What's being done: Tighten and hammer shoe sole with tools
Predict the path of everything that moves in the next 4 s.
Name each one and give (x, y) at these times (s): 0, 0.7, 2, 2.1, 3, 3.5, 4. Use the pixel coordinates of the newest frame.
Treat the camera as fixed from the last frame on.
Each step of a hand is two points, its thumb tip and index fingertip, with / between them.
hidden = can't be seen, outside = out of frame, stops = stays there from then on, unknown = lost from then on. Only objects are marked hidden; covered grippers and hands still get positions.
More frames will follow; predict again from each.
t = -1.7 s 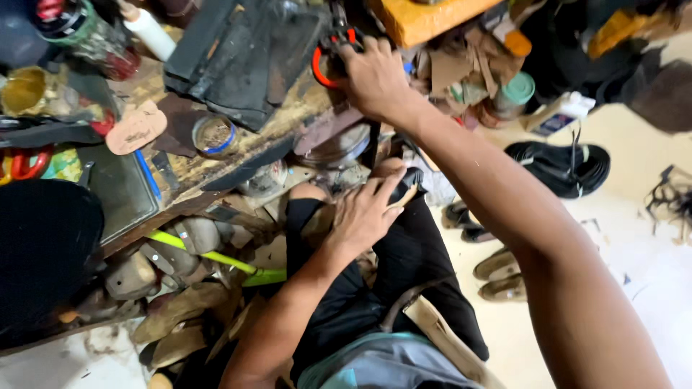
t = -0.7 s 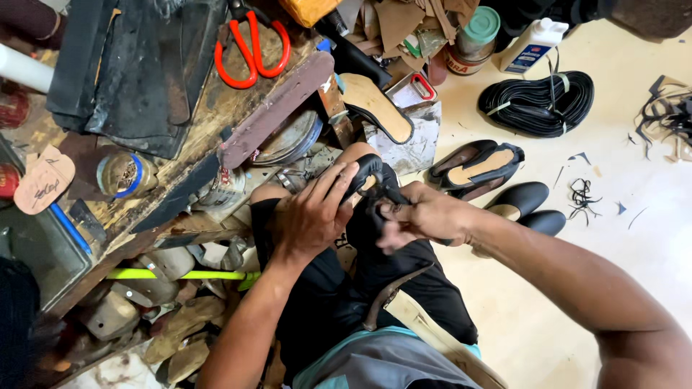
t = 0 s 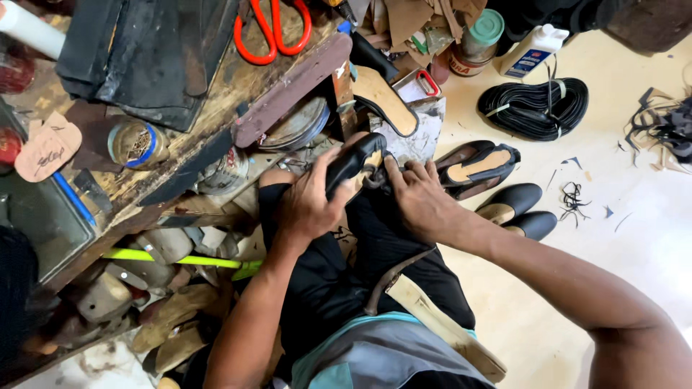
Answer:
black leather shoe on wooden last: (353, 173) (360, 164) (378, 163) (380, 160) (376, 167) (385, 170) (372, 197)
black metal pincers: (382, 180) (385, 174) (404, 179) (406, 175) (408, 181) (425, 174) (447, 183)
left hand: (350, 181)/(338, 144) (357, 170)/(350, 155) (381, 162)/(372, 150) (384, 160)/(378, 148) (382, 166)/(377, 152) (390, 171)/(386, 156) (389, 156)/(388, 149)
right hand: (406, 208)/(393, 158) (402, 180)/(395, 155) (422, 187)/(410, 162) (424, 182)/(411, 160) (426, 191)/(410, 173) (432, 191)/(445, 192) (471, 198)/(472, 200)

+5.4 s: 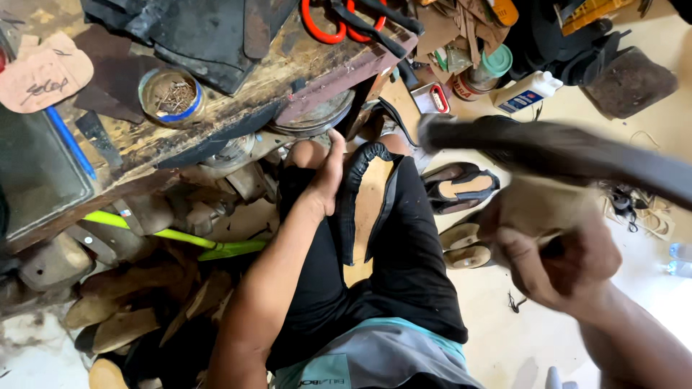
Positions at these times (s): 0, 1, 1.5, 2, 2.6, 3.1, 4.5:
black leather shoe on wooden last: (365, 211) (363, 204) (365, 211) (361, 215) (361, 212) (362, 218) (303, 265)
wooden-handled cobbler's hammer: (546, 194) (484, 184) (458, 232) (399, 218) (450, 182) (392, 199) (446, 299)
left hand: (336, 128)/(387, 161) (334, 108)/(373, 135) (320, 126)/(374, 142) (324, 116)/(377, 143) (331, 119)/(366, 142) (345, 121)/(362, 151) (280, 228)/(267, 198)
right hand: (494, 240)/(505, 234) (427, 200)/(430, 187) (420, 232)/(422, 218) (412, 226)/(411, 207) (425, 197)/(426, 177) (407, 217)/(410, 205) (437, 316)/(432, 293)

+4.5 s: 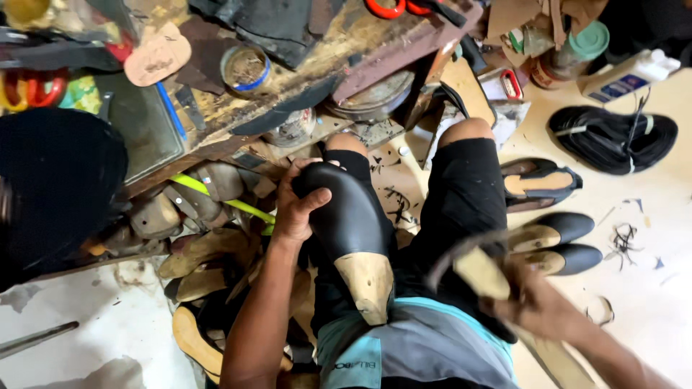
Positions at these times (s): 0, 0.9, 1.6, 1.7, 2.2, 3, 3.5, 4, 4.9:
black leather shoe on wooden last: (348, 232) (356, 237) (352, 244) (349, 250) (359, 248) (355, 235) (348, 235) (360, 239) (395, 183)
wooden-handled cobbler's hammer: (495, 286) (461, 182) (449, 217) (446, 240) (439, 200) (440, 223) (438, 240) (499, 308) (478, 310)
left hand: (329, 195)/(320, 167) (337, 192)/(327, 167) (333, 205)/(320, 178) (332, 207)/(318, 178) (351, 208)/(336, 180) (334, 190)/(320, 170) (324, 183)/(309, 174) (334, 223)/(348, 191) (307, 161)/(305, 139)
right hand: (484, 303)/(481, 280) (443, 193)/(436, 157) (434, 229)/(430, 201) (428, 254)/(420, 222) (427, 212)/(422, 169) (427, 228)/(428, 200) (423, 243)/(422, 222) (478, 310)/(480, 307) (483, 180)/(463, 201)

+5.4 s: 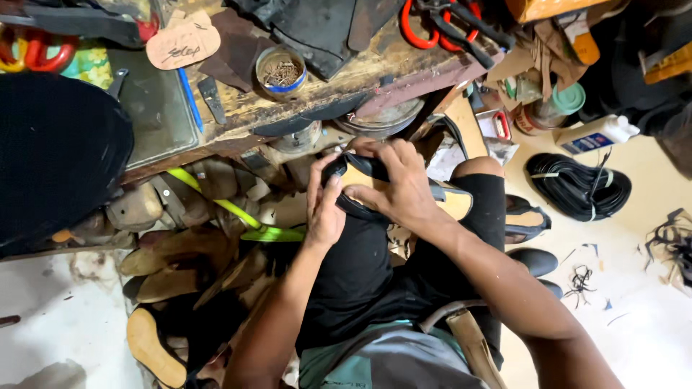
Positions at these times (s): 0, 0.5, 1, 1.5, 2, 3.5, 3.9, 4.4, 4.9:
black leather shoe on wooden last: (384, 189) (378, 190) (387, 186) (396, 186) (395, 190) (446, 214) (426, 206) (425, 198) (421, 199)
black metal pincers: (460, 19) (460, 19) (460, 19) (460, 19) (460, 19) (449, 232) (434, 229) (428, 234) (424, 236)
left hand: (334, 175)/(330, 155) (356, 154)/(342, 139) (359, 155)/(348, 145) (350, 147)/(355, 140) (363, 177)/(340, 147) (409, 221)/(431, 203) (408, 210)/(415, 183) (398, 205)/(402, 179) (402, 207)/(401, 175)
right hand: (350, 193)/(367, 147) (376, 163)/(374, 150) (379, 163)/(382, 149) (380, 163)/(385, 162) (410, 92)/(412, 60) (487, 253)/(471, 222) (455, 235)/(450, 210) (453, 243)/(444, 216) (451, 239)/(442, 209)

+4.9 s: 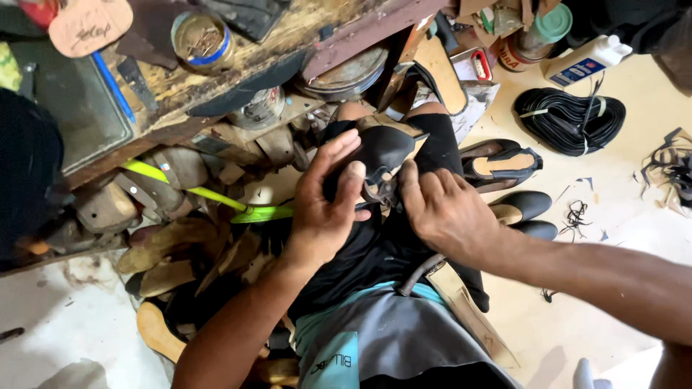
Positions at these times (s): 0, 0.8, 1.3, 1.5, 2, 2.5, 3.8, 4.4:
black leather shoe on wooden last: (378, 155) (388, 151) (389, 147) (392, 146) (392, 151) (398, 152) (362, 162) (365, 164)
black metal pincers: (391, 192) (397, 183) (399, 185) (398, 189) (386, 202) (403, 198) (360, 207) (370, 200)
left hand: (358, 165)/(356, 131) (356, 161)/(354, 131) (366, 162)/(359, 127) (369, 162)/(361, 131) (370, 163)/(359, 124) (376, 174)/(373, 145) (330, 182)/(333, 155) (337, 176)/(339, 151)
right hand: (418, 192)/(406, 161) (417, 194)/(407, 175) (425, 196)/(406, 166) (431, 198)/(415, 166) (405, 210)/(399, 181) (432, 215)/(413, 182) (372, 227)/(367, 197) (385, 216)/(381, 204)

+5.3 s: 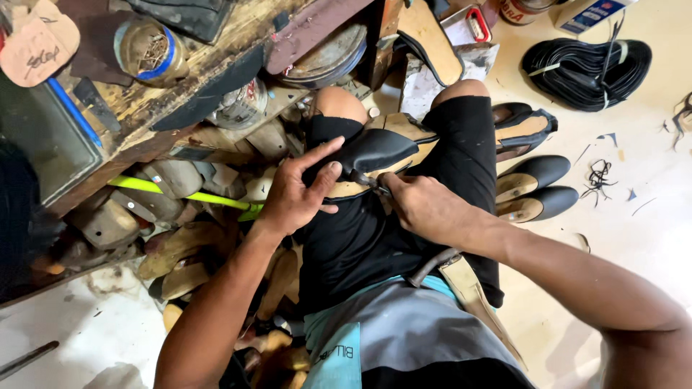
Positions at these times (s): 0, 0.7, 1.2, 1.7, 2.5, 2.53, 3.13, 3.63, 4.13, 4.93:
black leather shoe on wooden last: (375, 155) (387, 156) (390, 157) (396, 150) (399, 151) (398, 151) (373, 155) (348, 165) (347, 171) (342, 186)
black metal pincers: (378, 187) (396, 188) (379, 198) (400, 183) (398, 188) (394, 189) (418, 138) (394, 71) outside hidden
wooden-handled cobbler's hammer: (469, 292) (469, 292) (469, 292) (469, 292) (469, 292) (469, 292) (469, 292) (469, 292) (474, 284) (411, 181)
left hand: (340, 164)/(345, 138) (349, 161)/(359, 139) (353, 162)/(358, 139) (361, 158)/(366, 134) (371, 158)/(373, 134) (371, 158)/(373, 134) (350, 154)/(354, 131) (313, 184)/(300, 166) (328, 193)/(329, 161) (329, 199)/(327, 166)
right hand: (391, 201)/(391, 195) (388, 202)/(401, 220) (394, 211)/(391, 192) (388, 195)/(408, 215) (390, 195)/(407, 214) (387, 195)/(403, 210) (420, 171)/(430, 169) outside (468, 301)/(480, 295) (405, 210)/(411, 192)

